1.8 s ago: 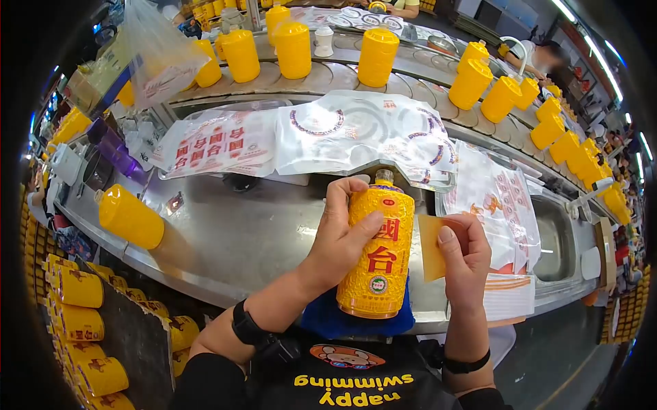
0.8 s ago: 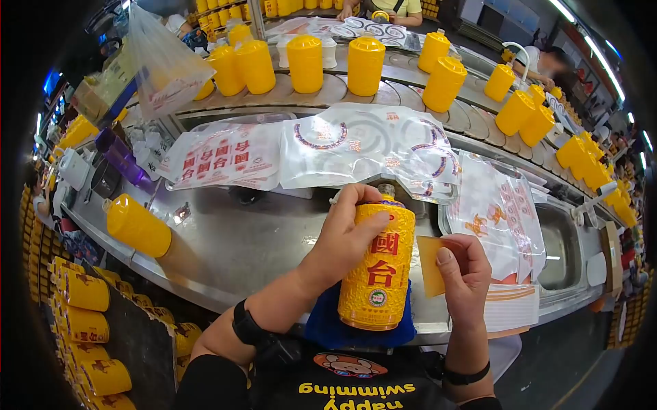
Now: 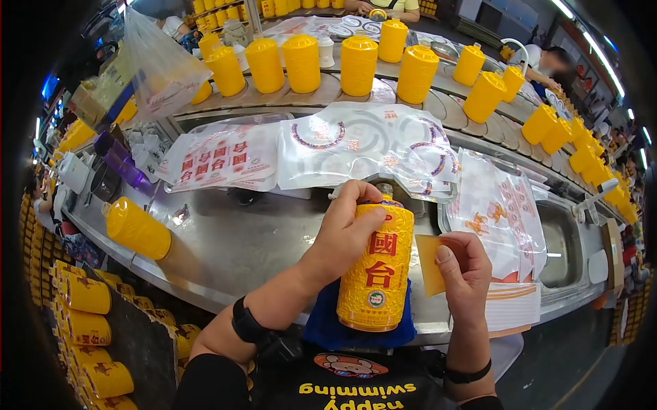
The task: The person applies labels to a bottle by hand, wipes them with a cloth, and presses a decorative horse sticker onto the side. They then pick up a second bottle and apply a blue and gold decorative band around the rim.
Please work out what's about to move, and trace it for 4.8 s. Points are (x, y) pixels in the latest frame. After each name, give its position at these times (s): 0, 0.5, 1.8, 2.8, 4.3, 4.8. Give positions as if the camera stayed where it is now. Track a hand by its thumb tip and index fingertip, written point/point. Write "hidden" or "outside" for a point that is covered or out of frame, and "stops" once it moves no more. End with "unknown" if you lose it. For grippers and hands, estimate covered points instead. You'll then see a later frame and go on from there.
yellow squeegee card: (431, 264) (433, 266) (438, 244) hidden (408, 247) (406, 295)
left hand: (381, 213)/(375, 200) (376, 202)/(376, 187) (385, 258)/(400, 234) (380, 206)/(380, 198) (350, 267)/(354, 233) (350, 330)/(352, 280)
right hand: (438, 250)/(442, 239) (441, 252)/(443, 240) (445, 225)/(446, 217) (414, 265)/(409, 231) (418, 253)/(425, 239) (411, 280)/(415, 270)

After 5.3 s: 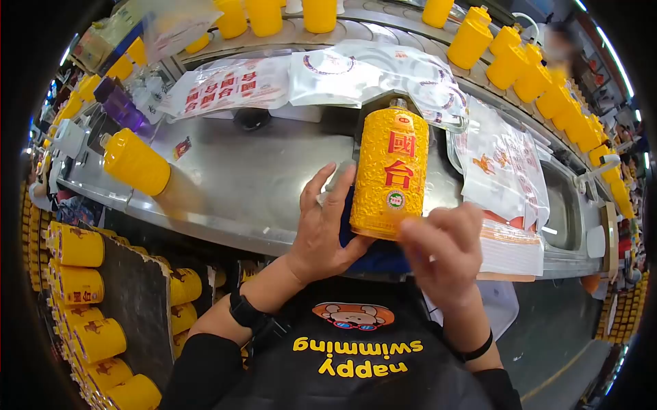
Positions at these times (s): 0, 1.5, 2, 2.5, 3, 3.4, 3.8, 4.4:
yellow bottle with red characters and horse decal: (391, 172) (392, 172) (393, 171) (391, 173) (395, 171) (400, 171) (398, 177) (97, 299)
yellow squeegee card: (395, 225) (438, 196) (446, 176) (410, 133) (422, 227) (438, 210) (454, 227) (377, 249)
left hand: (372, 236)/(350, 172) (380, 241)/(371, 166) (388, 237)/(379, 152) (389, 235)/(364, 152) (392, 267)/(396, 179) (366, 158)/(361, 129) (419, 111)/(428, 125) (56, 282)/(58, 266)
right hand: (407, 236)/(410, 225) (450, 174)/(450, 170) (448, 153)/(449, 152) (420, 127)/(425, 122) (426, 227)/(431, 212) (446, 192)/(446, 188) (466, 211)/(467, 206) (393, 229)/(391, 219)

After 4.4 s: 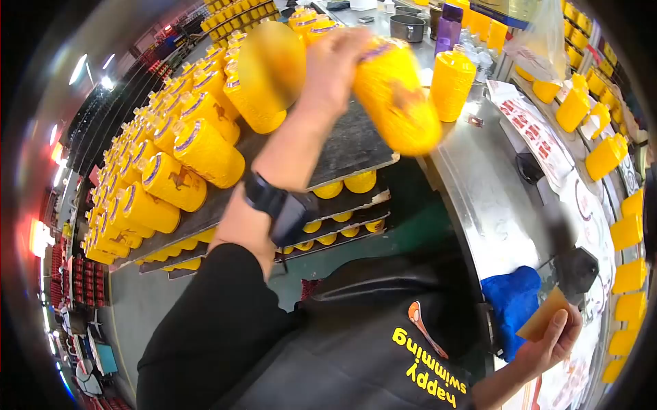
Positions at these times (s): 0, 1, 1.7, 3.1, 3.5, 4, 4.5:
plain yellow bottle: (452, 85) (454, 87) (551, 212) (553, 229) stops
yellow squeegee card: (543, 316) (545, 346) hidden hidden hidden hidden hidden
blue and gold decorative band: (581, 204) (581, 204) (581, 204) (575, 188) (581, 192) hidden hidden
left hand: (365, 34)/(373, 35) (470, 55)/(459, 51) (571, 204)/(569, 193) (570, 226)/(574, 211) (567, 226)/(572, 213) (563, 214)/(561, 204) (563, 216)/(562, 203)
right hand: (564, 313)/(563, 310) (558, 348)/(567, 335) (604, 331)/(606, 324) (575, 204)/(573, 198) (582, 194)/(582, 196) unknown

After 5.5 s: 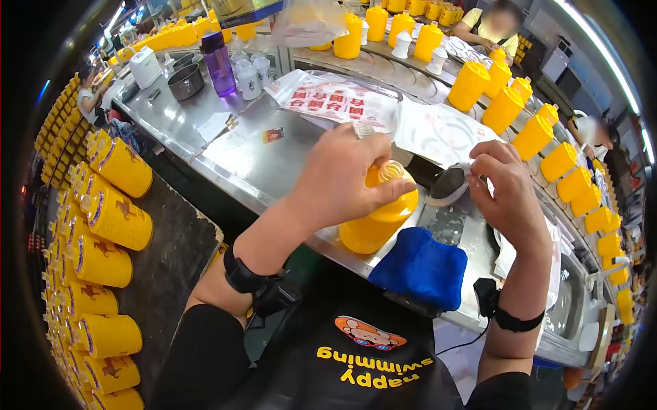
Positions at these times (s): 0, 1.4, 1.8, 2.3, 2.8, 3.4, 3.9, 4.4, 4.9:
plain yellow bottle: (377, 210) (388, 199) (390, 198) (392, 198) (387, 202) stops
blue and gold decorative band: (452, 193) (386, 181) (386, 170) (387, 152) (371, 165) (356, 159) (347, 156) (356, 158) (337, 158)
left hand: (399, 184)/(382, 156) (367, 215)/(372, 191) (362, 209)/(367, 195) (364, 203)/(372, 192) (359, 199)/(361, 178) (378, 191)/(378, 165) (378, 186)/(382, 164) (384, 198)/(385, 163) (376, 186)/(385, 163)
right hand: (474, 180)/(478, 176) (425, 226)/(422, 218) (425, 219)/(424, 211) (426, 213)/(427, 205) (431, 223)/(436, 208) (411, 216)/(425, 179) (407, 216)/(421, 177) (403, 219)/(421, 176) (402, 218)/(420, 176)

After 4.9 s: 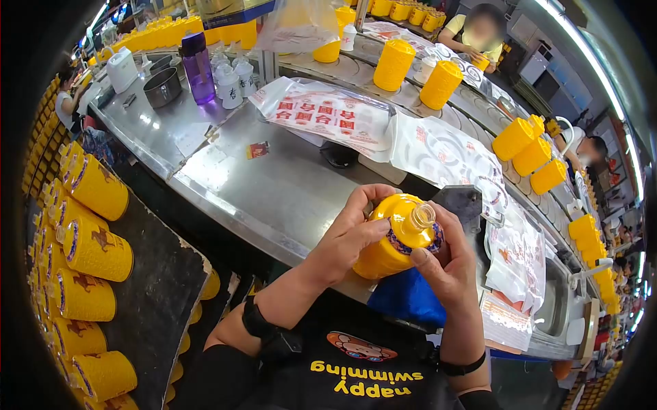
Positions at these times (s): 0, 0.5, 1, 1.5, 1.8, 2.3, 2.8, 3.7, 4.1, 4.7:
left hand: (387, 223)/(392, 193) (394, 240)/(394, 193) (381, 220)/(391, 194) (376, 210)/(390, 191) (381, 215)/(391, 193) (394, 236)/(392, 192) (389, 274)/(383, 246) (388, 222)/(389, 186) (395, 234)/(385, 191) (401, 241)/(389, 193)
right hand: (411, 253)/(427, 207) (413, 254)/(428, 206) (415, 252)/(427, 206) (416, 252)/(427, 206) (415, 251)/(427, 206) (415, 253)/(427, 208) (415, 252)/(426, 206) (432, 252)/(436, 221) (422, 241)/(430, 203) (429, 237)/(431, 204)

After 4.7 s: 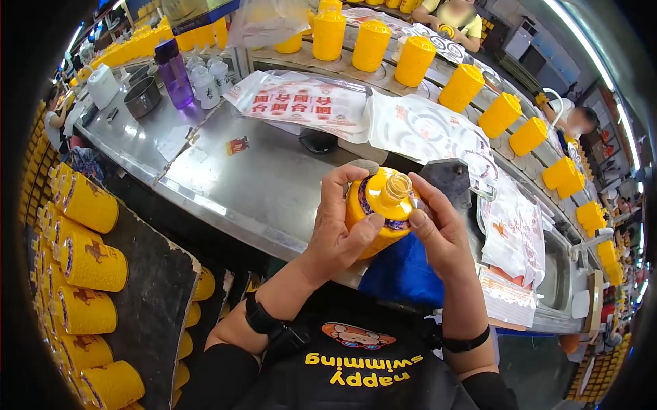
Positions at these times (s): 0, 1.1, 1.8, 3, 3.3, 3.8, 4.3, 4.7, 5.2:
left hand: (379, 220)/(362, 172) (376, 221)/(362, 176) (365, 225)/(343, 190) (372, 222)/(355, 175) stops
right hand: (410, 214)/(411, 181) (402, 222)/(407, 182) (389, 229)/(411, 198) (404, 226)/(406, 208) (424, 216)/(430, 212) (410, 222)/(416, 214) (421, 224)/(427, 187) (411, 221)/(413, 209) (402, 236)/(409, 189)

